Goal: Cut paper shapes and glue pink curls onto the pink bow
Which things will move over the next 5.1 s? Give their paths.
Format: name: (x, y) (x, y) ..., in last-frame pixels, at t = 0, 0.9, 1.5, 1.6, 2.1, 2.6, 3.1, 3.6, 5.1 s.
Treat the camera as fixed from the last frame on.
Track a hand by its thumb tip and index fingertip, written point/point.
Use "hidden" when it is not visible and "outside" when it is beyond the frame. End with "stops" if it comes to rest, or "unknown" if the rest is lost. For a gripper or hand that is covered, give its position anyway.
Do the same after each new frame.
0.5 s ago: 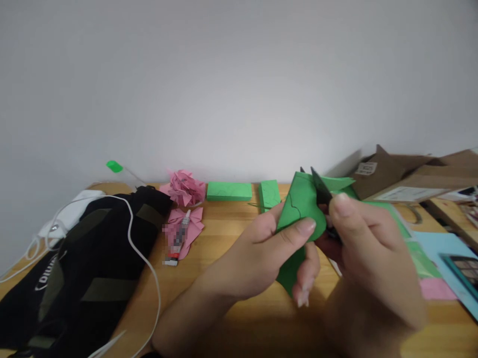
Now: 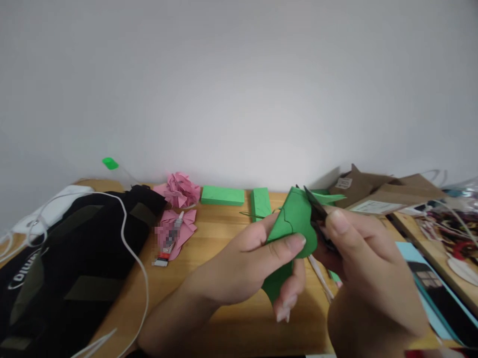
folded green paper cutout: (290, 235) (299, 288) (292, 314) (293, 313) (291, 338) (286, 345) (282, 356) outside outside
small black scissors: (320, 214) (332, 267) (313, 278) (315, 278) (309, 277) (306, 274) (303, 277) (305, 281) (303, 282)
left hand: (307, 234)/(297, 265) (320, 290)/(306, 340) (308, 275)/(300, 289) (307, 273)/(299, 297) (300, 269)/(287, 304) (299, 268)/(282, 305) (296, 272)/(280, 308) (296, 279)/(276, 317) (296, 282)/(273, 316)
right hand: (324, 211)/(335, 258) (340, 267)/(358, 318) (317, 281)/(327, 336) (318, 281)/(327, 337) (315, 281)/(339, 322) (310, 278)/(332, 317) (308, 282)/(336, 322) (309, 285)/(329, 326) (304, 287)/(331, 319)

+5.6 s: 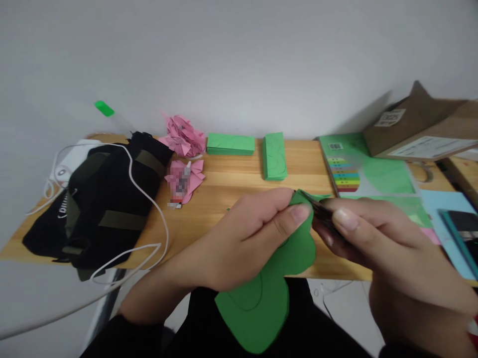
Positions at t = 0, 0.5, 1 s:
right hand: (324, 210)/(344, 249) (327, 214)/(355, 252) (327, 209)/(352, 251)

